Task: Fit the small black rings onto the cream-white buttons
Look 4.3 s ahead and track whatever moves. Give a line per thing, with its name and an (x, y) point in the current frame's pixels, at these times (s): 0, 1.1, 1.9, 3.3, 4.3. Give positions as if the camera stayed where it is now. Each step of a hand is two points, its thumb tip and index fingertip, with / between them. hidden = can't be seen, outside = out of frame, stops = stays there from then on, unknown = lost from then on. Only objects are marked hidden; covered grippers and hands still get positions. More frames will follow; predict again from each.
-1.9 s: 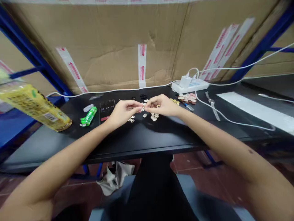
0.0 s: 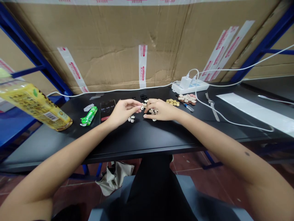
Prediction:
cream-white button: (145, 116) (147, 108) stops
right hand: (145, 117)/(145, 115) (149, 112)/(145, 109) (146, 113)/(144, 107) (147, 115)/(147, 109) (146, 113)/(146, 109)

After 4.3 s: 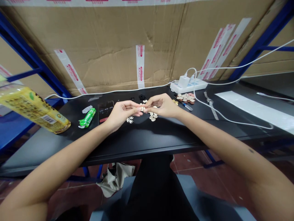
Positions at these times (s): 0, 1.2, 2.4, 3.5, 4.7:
left hand: (143, 110)/(142, 108) (143, 109)/(143, 109) (134, 116)/(130, 118) (138, 115)/(140, 115) (142, 113)/(141, 113)
right hand: (144, 114)/(145, 110) (185, 97)/(187, 95) (153, 107)/(151, 108) (145, 117)/(142, 116) (145, 116)/(143, 115)

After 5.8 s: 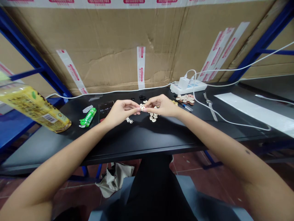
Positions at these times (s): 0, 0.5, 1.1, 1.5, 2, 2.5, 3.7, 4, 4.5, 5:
cream-white button: (142, 108) (143, 109) (144, 113) (144, 113) (143, 110) (148, 106) hidden hidden hidden hidden
small black-and-white ring: (142, 107) (142, 109) (143, 113) (143, 113) (142, 110) hidden hidden hidden hidden hidden
left hand: (143, 110)/(141, 109) (144, 112)/(141, 112) (145, 115)/(141, 116) (146, 116)/(143, 116) (145, 113)/(142, 112) (144, 111)/(141, 109) (142, 114)/(142, 113) stops
right hand: (144, 113)/(143, 111) (145, 114)/(146, 112) (144, 116)/(146, 115) (144, 116)/(146, 116) (143, 115)/(143, 112) (149, 108)/(149, 107) (175, 97)/(174, 96) (164, 109)/(164, 109) (162, 113)/(161, 112) (164, 113)/(162, 113)

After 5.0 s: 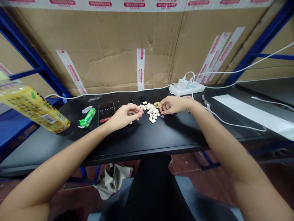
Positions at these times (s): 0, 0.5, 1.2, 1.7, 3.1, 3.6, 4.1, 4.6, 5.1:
cream-white button: hidden hidden hidden hidden (145, 114) (145, 112) (143, 108) (143, 110) (143, 111)
left hand: (143, 115)/(143, 115) (143, 115)/(143, 115) (140, 113)/(140, 114) (132, 125)/(131, 122) (144, 116)/(139, 111) (144, 113)/(140, 110) (143, 110)/(141, 108) (144, 111)/(141, 111) (145, 113)/(141, 113)
right hand: (163, 114)/(162, 114) (161, 110)/(156, 108) (155, 115)/(148, 113) (152, 116)/(149, 114) (146, 119)/(147, 113) (145, 118)/(146, 112) (145, 112)/(143, 107) (145, 113)/(144, 110) (145, 115)/(144, 111)

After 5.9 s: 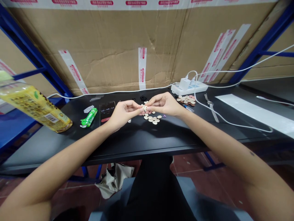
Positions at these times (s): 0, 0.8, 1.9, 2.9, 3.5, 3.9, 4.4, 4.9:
cream-white button: (145, 108) (146, 109) (145, 109) (145, 108) (146, 126) (145, 123) stops
left hand: (146, 111)/(142, 110) (147, 111)/(142, 110) (146, 111)/(142, 112) (146, 111)/(142, 109) (147, 125)/(148, 124) (134, 112)/(135, 114) (131, 122)/(130, 121) (136, 119)/(135, 119)
right hand: (148, 112)/(146, 108) (148, 113)/(145, 108) (147, 112)/(147, 110) (147, 113)/(145, 108) (152, 108)/(149, 109) (146, 110)/(144, 111) (146, 118)/(144, 118) (146, 117)/(143, 117)

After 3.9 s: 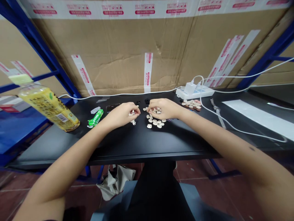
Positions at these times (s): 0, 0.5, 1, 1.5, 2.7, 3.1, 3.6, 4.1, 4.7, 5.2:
left hand: (140, 115)/(140, 116) (136, 124)/(135, 123) (141, 121)/(140, 121) (140, 110)/(141, 110) (142, 113)/(144, 114) (147, 115)/(146, 113) stops
right hand: (151, 113)/(149, 114) (151, 121)/(149, 121) (151, 119)/(148, 119) (147, 117)/(144, 116) (147, 119)/(147, 121) (150, 115)/(150, 115) (149, 117)/(148, 112) (148, 118)/(149, 114) (152, 114)/(150, 114) (150, 118)/(149, 117)

